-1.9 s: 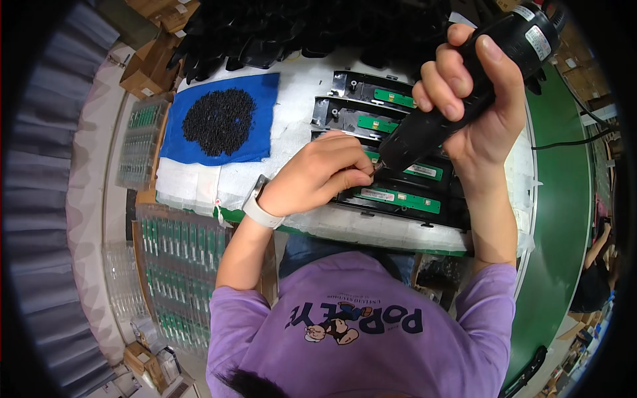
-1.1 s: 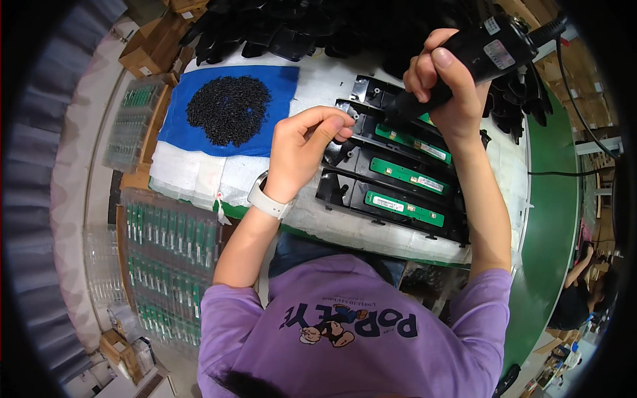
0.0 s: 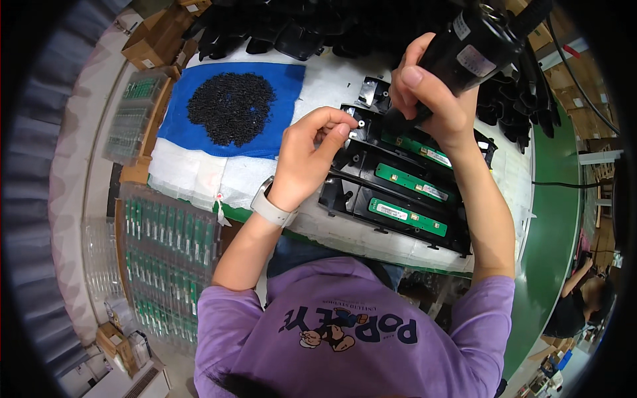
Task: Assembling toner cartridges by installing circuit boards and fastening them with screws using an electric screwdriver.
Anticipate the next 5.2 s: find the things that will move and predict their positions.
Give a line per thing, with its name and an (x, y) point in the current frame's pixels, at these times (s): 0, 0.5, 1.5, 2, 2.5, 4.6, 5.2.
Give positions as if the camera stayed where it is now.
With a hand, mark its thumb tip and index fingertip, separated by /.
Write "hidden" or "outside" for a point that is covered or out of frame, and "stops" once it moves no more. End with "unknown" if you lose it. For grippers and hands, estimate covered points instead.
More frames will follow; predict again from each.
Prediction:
black electric screwdriver: (460, 60) (521, 149) (551, 165) (544, 149) (536, 144) (537, 182) (531, 173)
left hand: (348, 128)/(353, 125) (378, 174)/(387, 162) (254, 100)/(230, 92) (231, 89)/(227, 88) (255, 79)/(262, 78) (401, 191)/(402, 188) (406, 182)/(401, 182)
right hand: (402, 74)/(405, 69) (584, 158)/(560, 110) (558, 158)/(543, 133) (536, 137)/(528, 121) (513, 130)/(510, 124) (498, 179)/(499, 162) (476, 173)/(484, 153)

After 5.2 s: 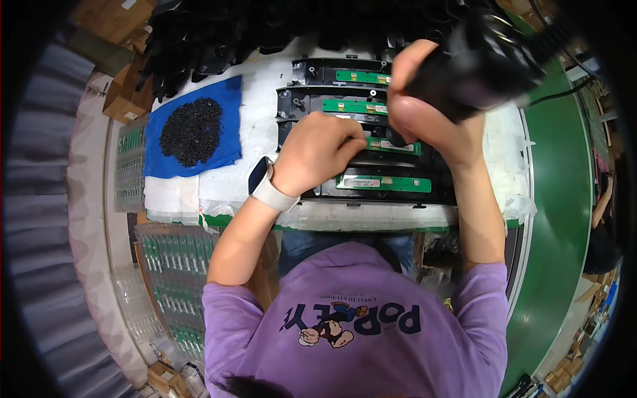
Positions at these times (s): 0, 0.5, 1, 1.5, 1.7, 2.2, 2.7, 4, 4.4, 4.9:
black electric screwdriver: (468, 75) (508, 127) (491, 112) (451, 81) (426, 59) (419, 57) (406, 52) hidden (424, 75) (385, 56)
left hand: (362, 145)/(358, 147) (363, 148)/(367, 140) (366, 158)/(367, 153) (327, 121)/(336, 130) (302, 111)/(314, 114) (309, 123)/(314, 116) (310, 126)/(315, 116) (317, 142)/(321, 129) (312, 141)/(311, 128) (263, 108)/(279, 98)
right hand: (391, 101)/(401, 78) (573, 158)/(546, 90) (535, 105)/(495, 57) (488, 46)/(444, 26) (410, 54)/(382, 36) (397, 58)/(375, 40) (363, 60)/(361, 50) unknown

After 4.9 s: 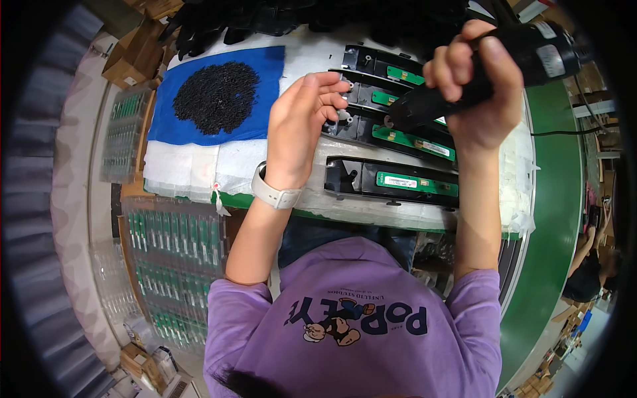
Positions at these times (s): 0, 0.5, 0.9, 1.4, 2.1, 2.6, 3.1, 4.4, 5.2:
black electric screwdriver: (483, 75) (469, 65) (460, 59) (470, 66) (499, 111) (554, 142) (552, 141) (551, 166) (538, 172)
left hand: (321, 83)/(335, 77) (329, 96)/(340, 85) (318, 88)/(329, 89) (350, 106)/(347, 104) (364, 127)/(361, 124) (239, 89)/(213, 82) (218, 89)/(210, 91) (396, 121)/(398, 131) (405, 173)/(408, 173)
right hand: (497, 49)/(464, 29) (442, 60)/(419, 37) (396, 64)/(400, 56) (421, 63)/(410, 50) (572, 127)/(538, 76) (560, 144)/(539, 109) (549, 141)/(530, 109) (601, 196)/(592, 144) (595, 184)/(579, 139)

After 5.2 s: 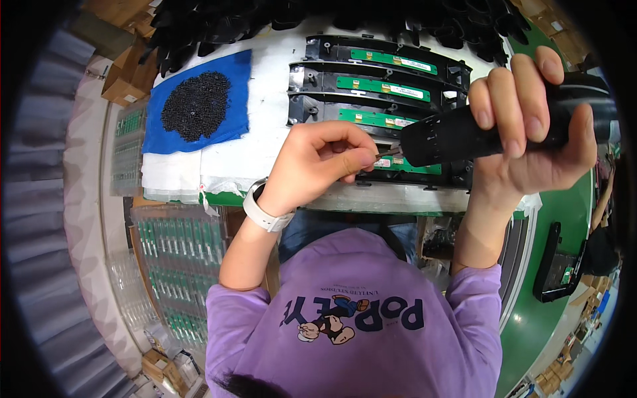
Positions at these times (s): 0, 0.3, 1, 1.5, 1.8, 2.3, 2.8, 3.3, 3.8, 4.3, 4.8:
black electric screwdriver: (508, 124) (520, 138) (515, 136) (517, 136) (520, 136) (508, 135) (495, 141) (478, 158) (471, 178) (484, 135) (471, 137)
left hand: (368, 154)/(372, 154) (372, 147)/(372, 142) (385, 161)/(376, 159) (383, 139)/(382, 136) (377, 130)/(376, 123) (364, 146)/(369, 138) (343, 127)/(347, 117) (279, 106)/(285, 96) (291, 109)/(298, 104) (326, 139)/(330, 151) (338, 161)/(336, 152)
right hand: (589, 130)/(553, 71) (562, 145)/(523, 91) (449, 159)/(459, 123) (529, 156)/(486, 102) (601, 161)/(575, 105) (595, 172)/(569, 108) (583, 166)/(547, 99) (439, 181)/(428, 115) (377, 194)/(406, 144) (592, 171)/(555, 93) (580, 161)/(538, 90)

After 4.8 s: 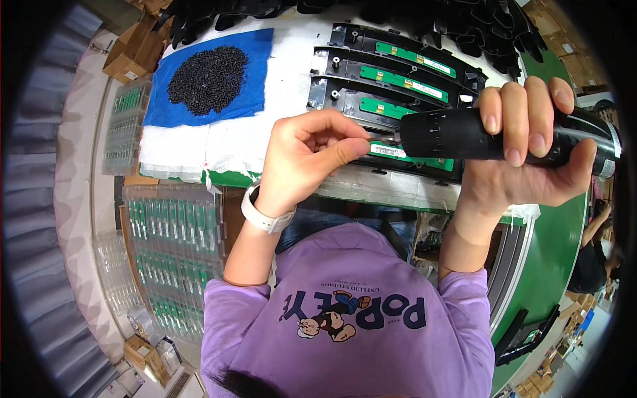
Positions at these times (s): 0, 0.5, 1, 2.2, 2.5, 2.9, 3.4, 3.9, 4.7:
black electric screwdriver: (508, 136) (483, 88) (441, 82) (507, 122) (514, 132) (542, 157) (554, 177) (554, 170) (528, 143)
left hand: (363, 146)/(363, 137) (310, 92)/(278, 70) (217, 75)/(207, 81) (362, 142)/(371, 128) (365, 151)/(370, 136) (412, 191)/(414, 137) (395, 177)/(398, 148) (397, 176)/(395, 149) (398, 219)/(408, 188)
right hand: (594, 170)/(568, 106) (506, 84)/(451, 46) (408, 98)/(401, 61) (585, 148)/(558, 95) (578, 147)/(551, 95) (599, 174)/(577, 123) (566, 194)/(551, 145) (543, 175)/(532, 144) (518, 135)/(537, 128)

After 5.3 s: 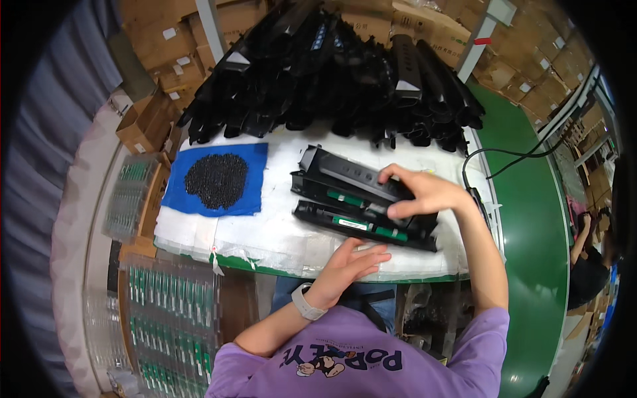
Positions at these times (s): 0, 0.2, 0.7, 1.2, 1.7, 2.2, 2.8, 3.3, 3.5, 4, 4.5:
set of black housings with green circuit boards: (363, 199) (373, 220) (539, 288) (535, 345) stops
stack of empty black housings: hidden hidden hidden hidden (322, 24) (326, 18) (321, 17) (326, 12) (345, 1) (376, 197) (369, 203)
left hand: (376, 255)/(383, 245) (380, 260)/(377, 238) (534, 296)/(529, 282) (470, 244)/(481, 233) (257, 133)/(257, 129) (280, 144)/(282, 142) (277, 143)/(278, 142) (270, 143)/(272, 140) (274, 143)/(277, 140) (278, 140)/(280, 128) (309, 228)/(320, 209)
right hand: (398, 214)/(390, 179) (396, 258)/(390, 198) (538, 302)/(544, 282) (547, 283)/(559, 277) (311, 5)/(354, 14) (320, 7)/(339, 19) (299, 10)/(327, 17) (313, 8)/(332, 15) outside/(355, 6) (418, 229)/(414, 202) (410, 236)/(409, 219)

